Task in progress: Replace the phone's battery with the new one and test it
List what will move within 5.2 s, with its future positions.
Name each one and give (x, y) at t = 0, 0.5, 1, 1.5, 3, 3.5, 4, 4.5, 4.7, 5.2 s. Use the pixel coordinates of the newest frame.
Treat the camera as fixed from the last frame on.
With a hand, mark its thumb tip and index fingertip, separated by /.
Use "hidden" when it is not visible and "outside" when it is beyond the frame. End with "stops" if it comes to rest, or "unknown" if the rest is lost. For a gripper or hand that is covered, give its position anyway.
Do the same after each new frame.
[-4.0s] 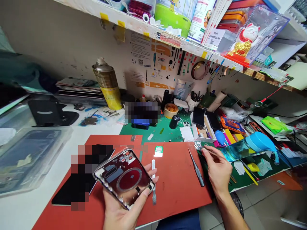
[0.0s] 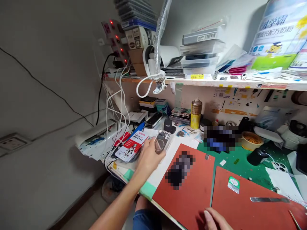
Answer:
black-screen iPhone: (180, 170) (180, 170) (182, 169) (209, 195) (213, 194) (213, 195) (212, 195) (212, 192) (211, 191) (210, 190)
left hand: (164, 151)/(160, 140) (167, 152)/(163, 141) (182, 178)/(174, 157) (194, 179)/(209, 183) (203, 185)/(215, 186) (203, 185)/(215, 186) (204, 184)/(216, 187) (203, 183)/(217, 189) (202, 182)/(217, 188) (201, 180)/(218, 189)

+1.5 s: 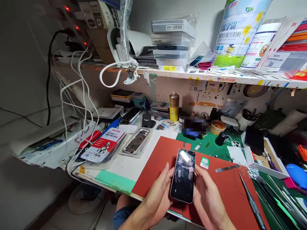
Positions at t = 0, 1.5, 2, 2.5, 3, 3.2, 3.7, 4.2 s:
left hand: (171, 166)/(185, 167) (179, 169)/(189, 169) (179, 169)/(189, 168) (179, 168)/(190, 169) (178, 168)/(190, 170) (178, 167)/(191, 169) stops
right hand: (195, 165)/(185, 162) (192, 175)/(186, 180) (191, 176)/(186, 181) (191, 176)/(186, 182) (194, 179)/(186, 176) (193, 178)/(186, 173) (192, 178)/(186, 172) (195, 178)/(186, 172)

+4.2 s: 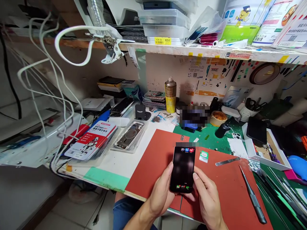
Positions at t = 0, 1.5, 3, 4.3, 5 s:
right hand: (193, 174)/(184, 167) (185, 180)/(184, 165) (187, 178)/(184, 167) stops

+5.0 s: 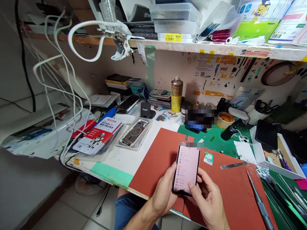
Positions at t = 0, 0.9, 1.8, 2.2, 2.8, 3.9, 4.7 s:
left hand: (179, 162)/(195, 165) (178, 162)/(193, 162) (178, 163)/(194, 164) (177, 162)/(194, 165) (177, 162)/(193, 163) (179, 164)/(192, 163) (179, 165)/(191, 160)

